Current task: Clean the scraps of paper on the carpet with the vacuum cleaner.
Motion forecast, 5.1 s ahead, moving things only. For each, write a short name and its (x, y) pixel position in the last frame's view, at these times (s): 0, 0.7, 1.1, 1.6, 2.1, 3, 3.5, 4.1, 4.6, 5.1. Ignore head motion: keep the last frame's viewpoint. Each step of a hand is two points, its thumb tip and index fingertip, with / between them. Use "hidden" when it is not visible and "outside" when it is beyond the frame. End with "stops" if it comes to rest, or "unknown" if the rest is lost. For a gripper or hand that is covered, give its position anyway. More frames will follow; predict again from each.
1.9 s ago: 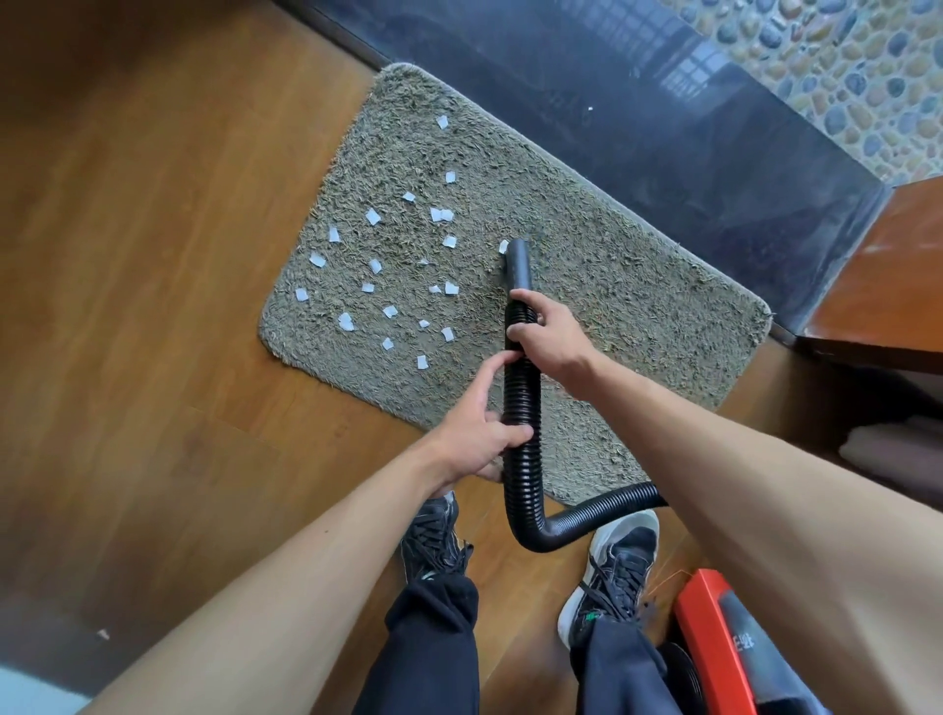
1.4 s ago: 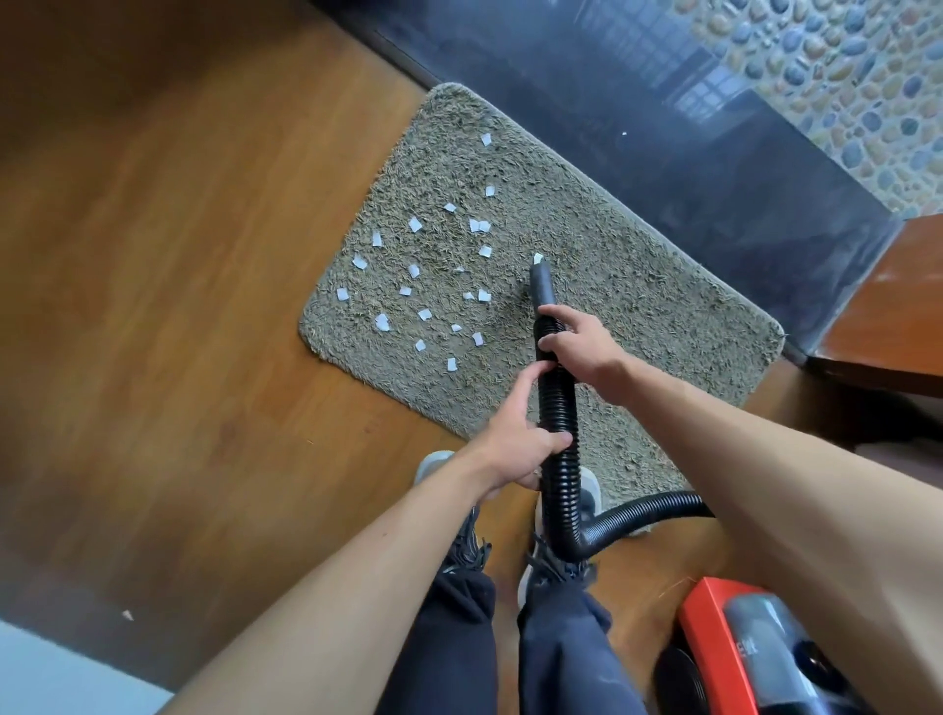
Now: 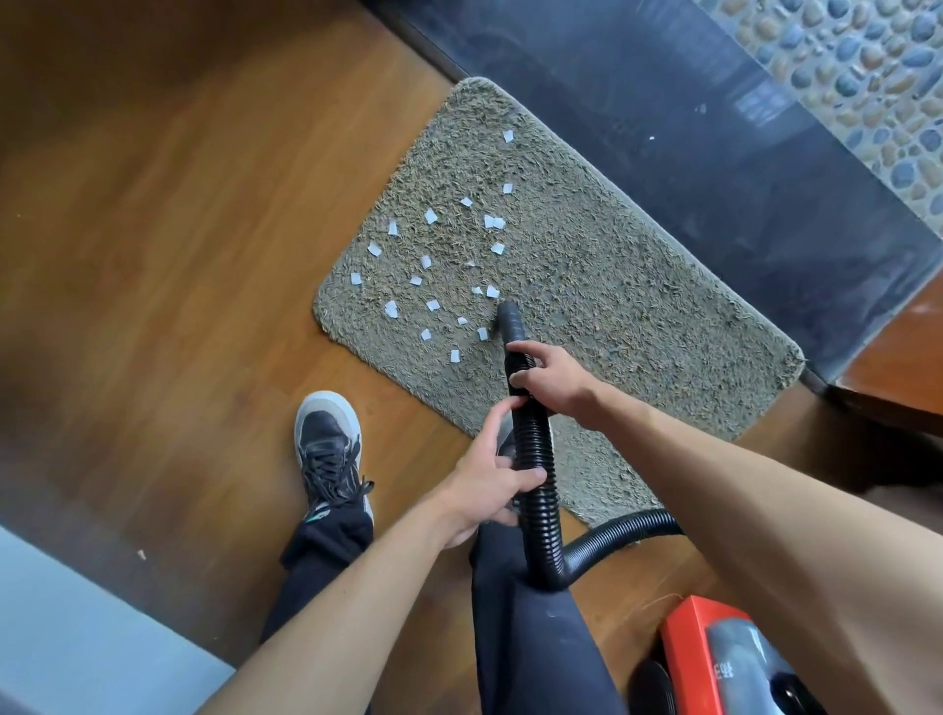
black ribbed vacuum hose with nozzle: (538, 494) (508, 559) (486, 542) (461, 523) (430, 503) (395, 486) (380, 479) (388, 498) (389, 495) (359, 494)
left hand: (542, 475)/(532, 401) (503, 540)/(486, 462) (480, 524)/(457, 449) (454, 503)/(430, 428) (419, 480)/(398, 408) (395, 463)/(358, 389) (378, 451)/(350, 378) (384, 475)/(373, 402) (384, 471)/(372, 396) (355, 471)/(337, 394)
right hand: (520, 380)/(506, 343) (478, 437)/(465, 402) (451, 426)/(436, 391) (426, 407)/(418, 375) (394, 389)/(385, 354) (372, 371)/(361, 338) (363, 360)/(353, 326) (377, 386)/(375, 350) (379, 378)/(374, 346) (353, 379)/(354, 344)

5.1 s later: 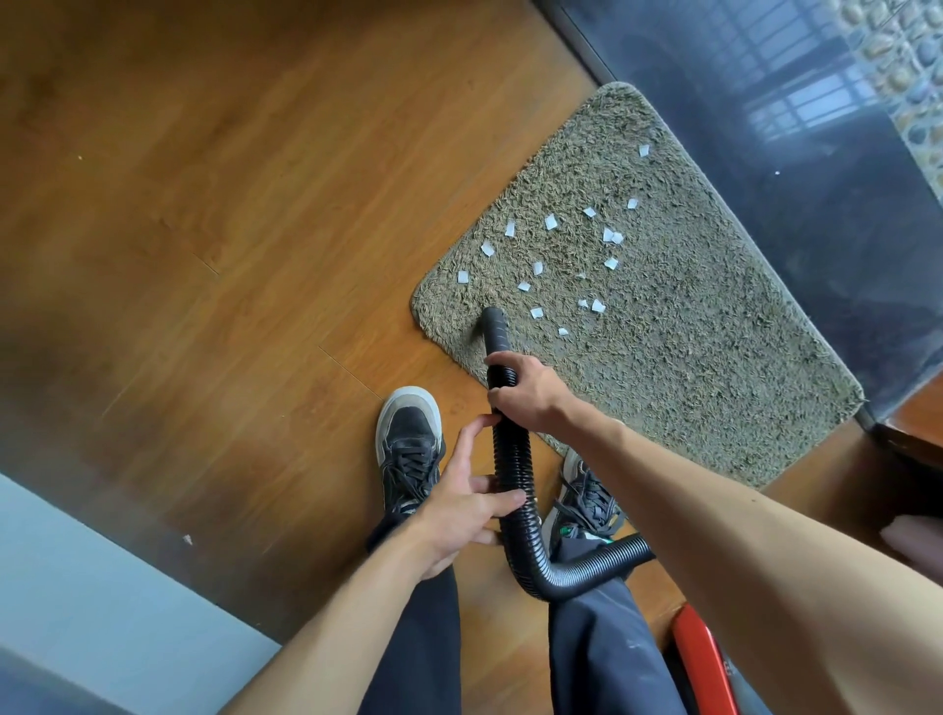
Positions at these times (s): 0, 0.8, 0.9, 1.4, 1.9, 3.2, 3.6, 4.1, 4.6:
black ribbed vacuum hose with nozzle: (520, 519) (500, 494) (497, 491) (519, 474) (547, 465) (599, 446) (606, 457) (596, 451) (604, 450)
left hand: (526, 498)/(512, 419) (503, 470)/(483, 394) (499, 466)/(480, 389) (521, 436)/(504, 361) (555, 415)/(550, 341) (620, 388)/(617, 315) (624, 402)/(617, 327) (611, 398)/(602, 323) (621, 395)/(612, 320)
right hand: (497, 395)/(485, 354) (474, 366)/(461, 328) (472, 364)/(458, 324) (497, 333)/(489, 292) (535, 318)/(530, 278) (601, 294)/(598, 257) (600, 309)/(590, 271) (591, 302)/(584, 264) (597, 301)/(589, 264)

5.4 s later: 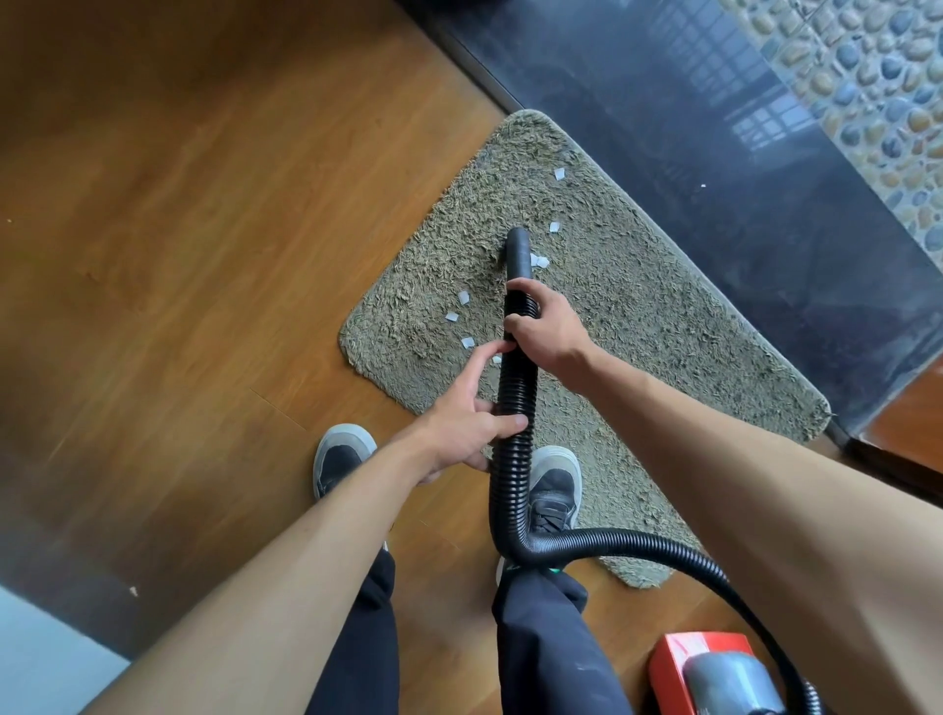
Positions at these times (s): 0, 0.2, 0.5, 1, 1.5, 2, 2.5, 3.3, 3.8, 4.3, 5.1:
black ribbed vacuum hose with nozzle: (510, 484) (518, 489) (522, 502) (509, 493) (509, 478) (520, 510) (516, 521) (494, 544) (482, 576) (455, 572) (464, 570)
left hand: (523, 422)/(517, 344) (533, 430)/(531, 353) (541, 450)/(547, 372) (525, 440)/(523, 362) (523, 423)/(523, 345) (537, 465)/(543, 386) (534, 482)/(537, 401) (511, 513)/(510, 428) (498, 550)/(500, 461) (465, 541)/(456, 455) (473, 539)/(463, 451)
right hand: (507, 322)/(506, 284) (519, 331)/(520, 295) (535, 352)/(537, 318) (516, 341)/(515, 304) (512, 324)/(512, 287) (534, 367)/(534, 331) (531, 381)/(528, 346) (506, 407)/(503, 369) (493, 440)/(489, 402) (449, 432)/(447, 391) (460, 434)/(456, 395)

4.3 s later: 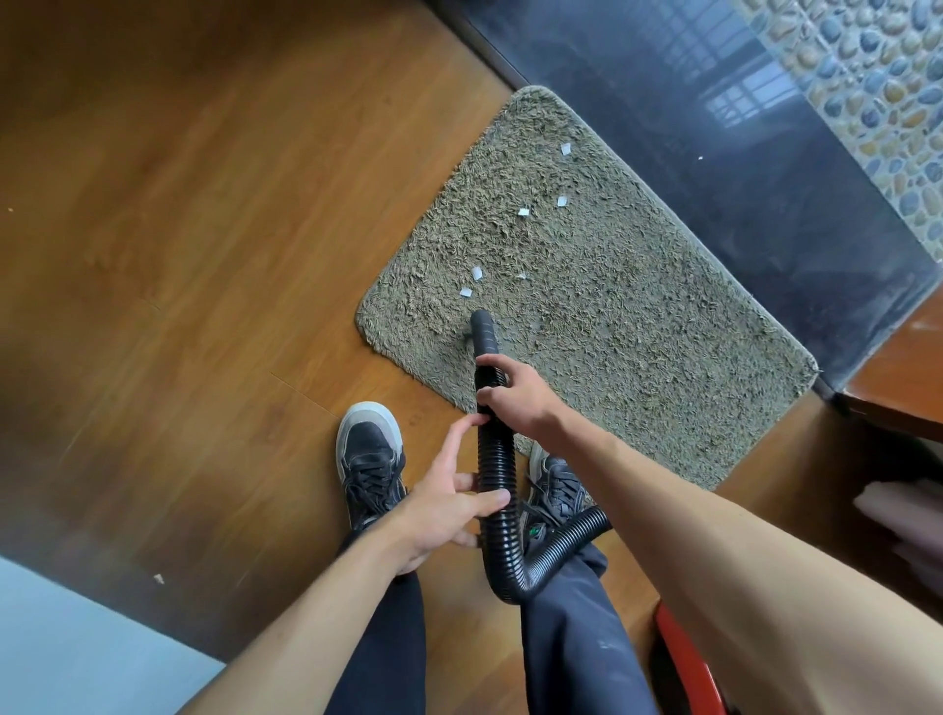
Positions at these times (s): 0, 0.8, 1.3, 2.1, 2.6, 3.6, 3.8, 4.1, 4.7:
black ribbed vacuum hose with nozzle: (498, 523) (505, 522) (496, 517) (502, 475) (531, 478) (533, 431) (542, 430) (565, 432) (562, 425)
left hand: (509, 493)/(494, 416) (515, 492)/(498, 413) (507, 488)/(493, 408) (508, 439)/(494, 365) (545, 441)/(538, 367) (545, 391)/(537, 319) (556, 386)/(556, 316) (585, 377)/(584, 301) (583, 373)/(588, 300)
right hand: (480, 397)/(473, 360) (490, 400)/(481, 364) (480, 391)/(475, 355) (482, 345)/(476, 309) (525, 352)/(516, 319) (526, 297)/(522, 260) (541, 295)/(536, 260) (572, 287)/(565, 252) (573, 283)/(568, 248)

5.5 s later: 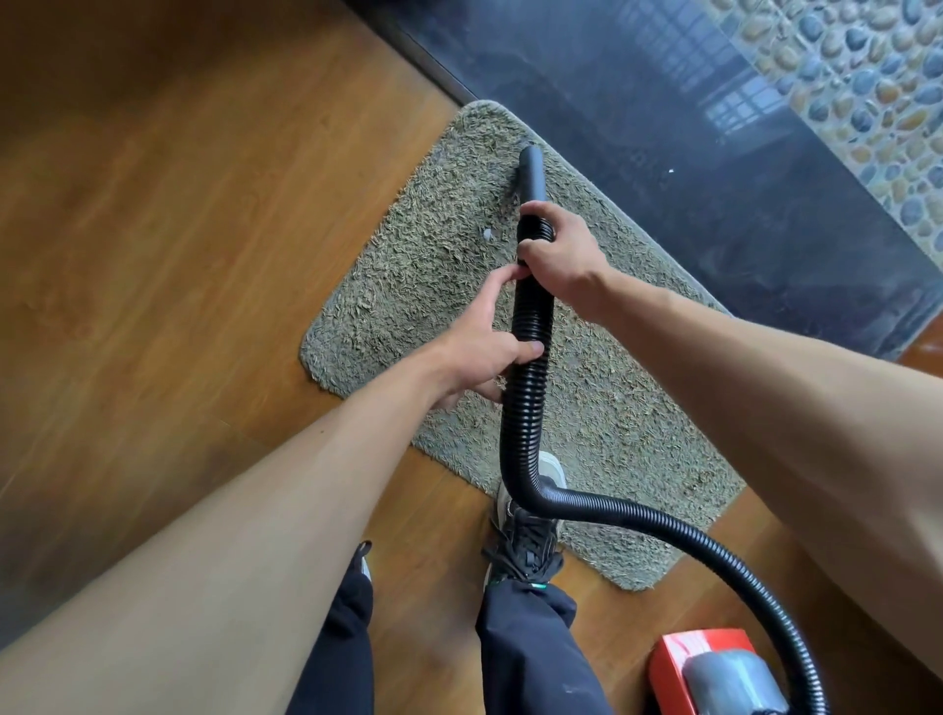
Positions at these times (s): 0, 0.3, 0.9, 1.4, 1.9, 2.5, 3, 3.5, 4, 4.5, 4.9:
black ribbed vacuum hose with nozzle: (520, 442) (512, 472) (473, 491) (496, 498) (490, 497) (481, 505) (481, 502) (483, 505) (480, 501) (503, 493) (481, 517)
left hand: (534, 354)/(529, 269) (528, 396)/(528, 307) (482, 431)/(479, 344) (514, 438)/(512, 350) (505, 436)/(497, 350) (494, 448)/(486, 361) (490, 441)/(477, 351) (494, 450)/(487, 362) (490, 442)/(483, 356) (522, 430)/(526, 343) (500, 462)/(506, 375)
right hand: (527, 249)/(521, 205) (523, 289)/(520, 245) (472, 319)/(468, 279) (500, 329)/(498, 288) (489, 327)/(486, 286) (475, 340)/(474, 300) (467, 332)/(463, 290) (475, 342)/(472, 302) (475, 333)/(471, 293) (512, 318)/(514, 279) (492, 346)/(496, 303)

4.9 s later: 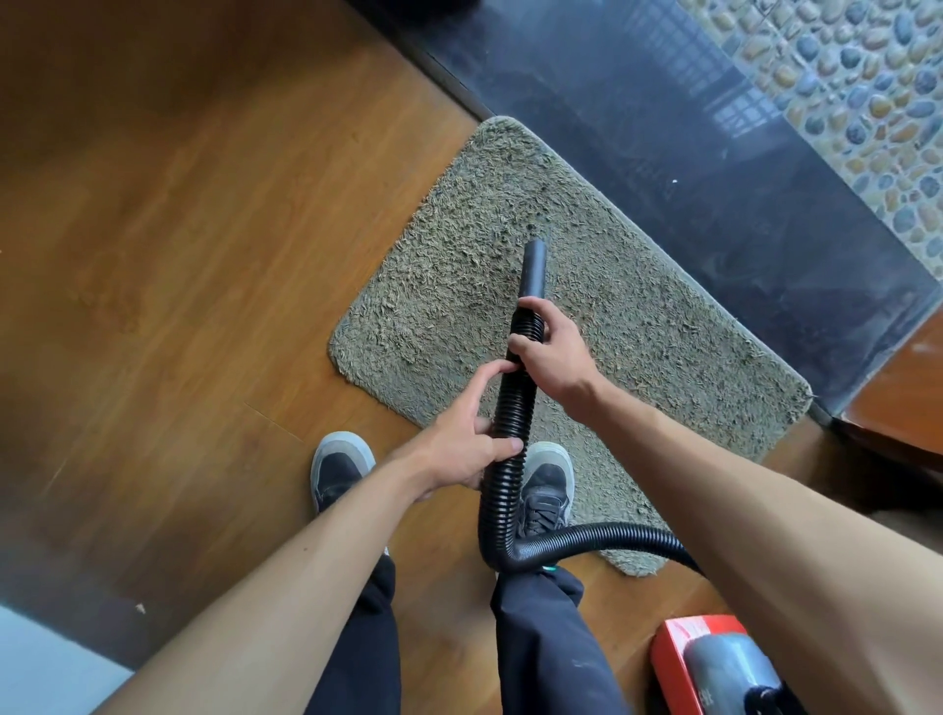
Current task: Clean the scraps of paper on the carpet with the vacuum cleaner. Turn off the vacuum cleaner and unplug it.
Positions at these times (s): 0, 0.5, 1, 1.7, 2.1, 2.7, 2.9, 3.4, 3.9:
black ribbed vacuum hose with nozzle: (500, 494) (583, 519) (746, 564) outside outside outside outside outside outside
left hand: (517, 444)/(524, 368) (614, 480)/(644, 386) (781, 592)/(863, 475) outside outside outside outside outside outside
right hand: (509, 341)/(513, 303) (615, 345)/(625, 292) (820, 425)/(860, 356) outside outside outside outside outside outside

